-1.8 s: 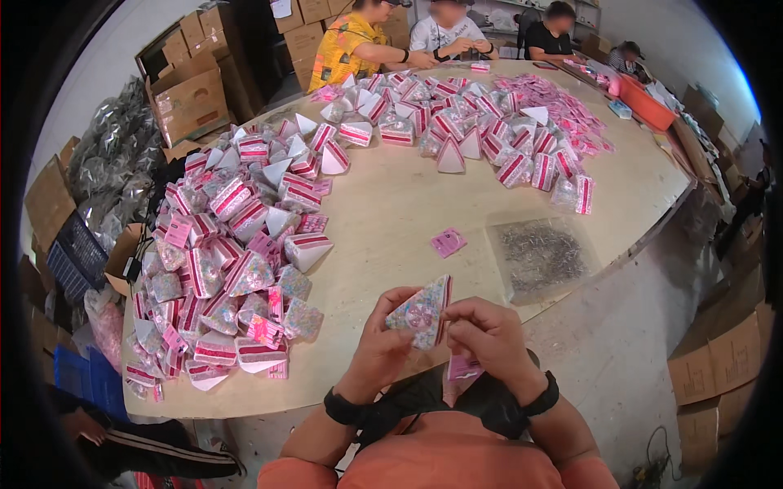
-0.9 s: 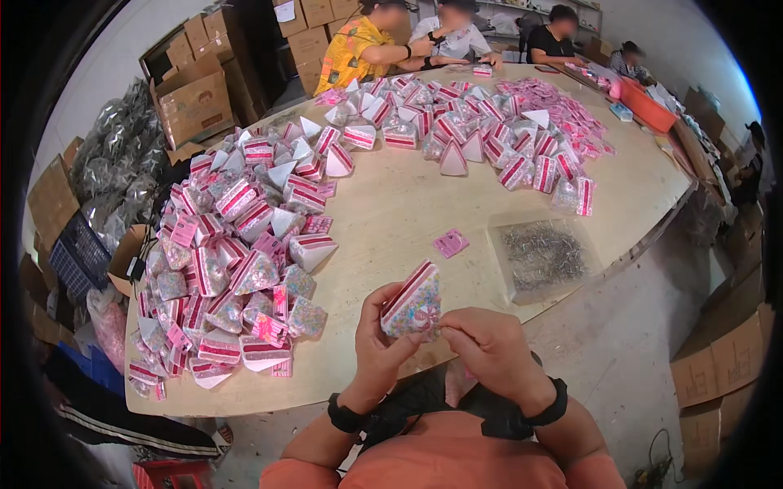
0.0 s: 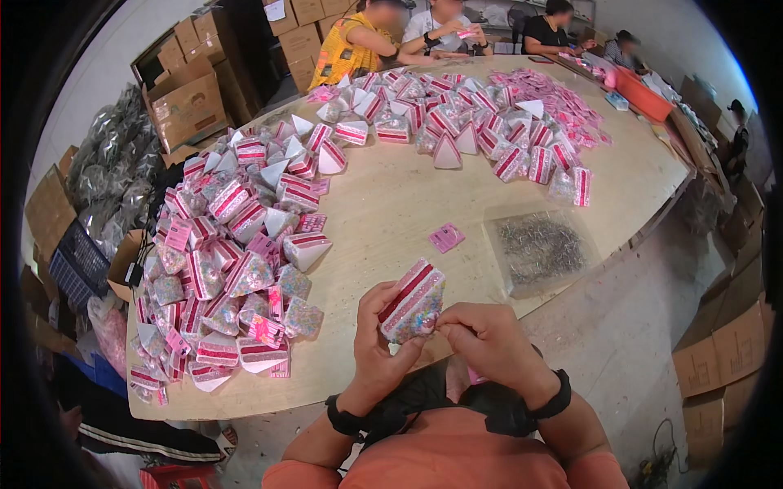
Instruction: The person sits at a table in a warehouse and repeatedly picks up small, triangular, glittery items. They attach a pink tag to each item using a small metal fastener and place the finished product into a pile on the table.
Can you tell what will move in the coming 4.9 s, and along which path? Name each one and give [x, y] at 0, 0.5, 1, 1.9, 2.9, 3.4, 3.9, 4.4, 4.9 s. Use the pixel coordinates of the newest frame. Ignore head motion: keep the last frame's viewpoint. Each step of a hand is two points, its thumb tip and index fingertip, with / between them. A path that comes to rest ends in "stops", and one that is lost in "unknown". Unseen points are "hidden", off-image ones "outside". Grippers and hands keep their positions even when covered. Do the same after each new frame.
glittery triangular cake-slice toy: [412, 303] [415, 306] [416, 306] [266, 229] [279, 240] stops
pink paper tag: [473, 374] [477, 374] [380, 329] [255, 252] hidden hidden hidden hidden hidden
pink paper tag: [447, 237] [447, 237] [447, 237] [447, 237] [448, 232] [454, 238] [452, 240] [448, 239] [453, 255]
left hand: [423, 335]/[398, 288] [425, 340]/[402, 292] [418, 337]/[404, 292] [269, 250]/[246, 224] [446, 245]/[432, 229] [446, 249]/[441, 238] [444, 247]/[438, 239] [438, 241]/[434, 232] [447, 261]/[444, 249]
right hand: [448, 329]/[441, 325] [452, 328]/[446, 328] [446, 325]/[443, 321] [522, 270]/[520, 265] [541, 242]/[539, 241] [540, 241]/[540, 241] [541, 234]/[539, 231] [547, 238]/[539, 229] [543, 245]/[543, 242]

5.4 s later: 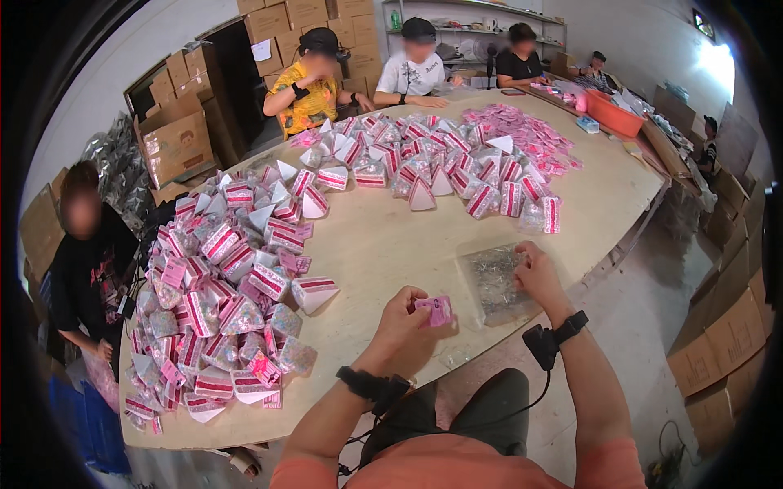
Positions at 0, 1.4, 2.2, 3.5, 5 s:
pink paper tag: [433, 311] [443, 323] [446, 331] hidden [451, 378]
small metal fastener: hidden [484, 302] [453, 323] [441, 333] [431, 349]
left hand: [429, 308]/[428, 299] [435, 323]/[427, 304] [443, 333]/[437, 308] [441, 341]/[436, 319] [427, 364]/[430, 339]
right hand: [521, 270]/[517, 266] [486, 297]/[488, 296] [455, 324]/[457, 324] [456, 320]/[453, 321] [434, 350]/[434, 359]

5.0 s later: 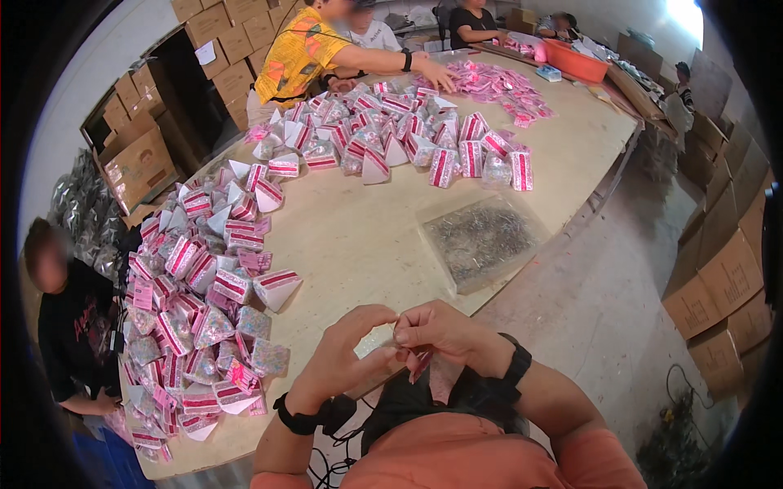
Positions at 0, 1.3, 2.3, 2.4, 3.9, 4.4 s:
glittery triangular cake-slice toy: [374, 169] [374, 169] [369, 186] [369, 187] [342, 277] [333, 294]
small metal fastener: [395, 333] [412, 323] hidden hidden [390, 320] [349, 317]
left hand: [392, 351]/[392, 322] [358, 225]/[355, 231] [355, 185]/[353, 178] [356, 186]/[353, 181] [341, 298]/[340, 272] [347, 322]/[312, 282]
right hand: [397, 334]/[400, 343] [416, 321]/[410, 324] [415, 332]/[405, 333] [414, 331]/[405, 333] [399, 324]/[390, 319] [363, 329]/[356, 312]

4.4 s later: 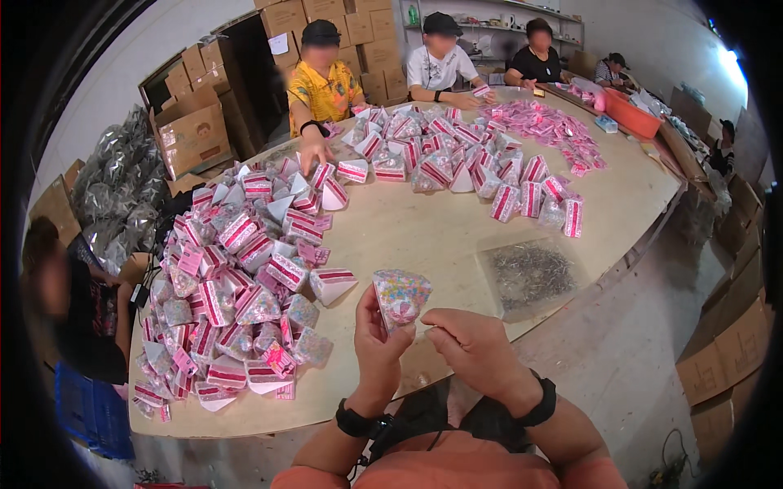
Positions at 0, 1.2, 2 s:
left hand: [411, 326]/[381, 284] [417, 333]/[367, 291] [419, 327]/[386, 290]
right hand: [431, 333]/[427, 317] [438, 325]/[429, 320] [444, 321]/[442, 317]

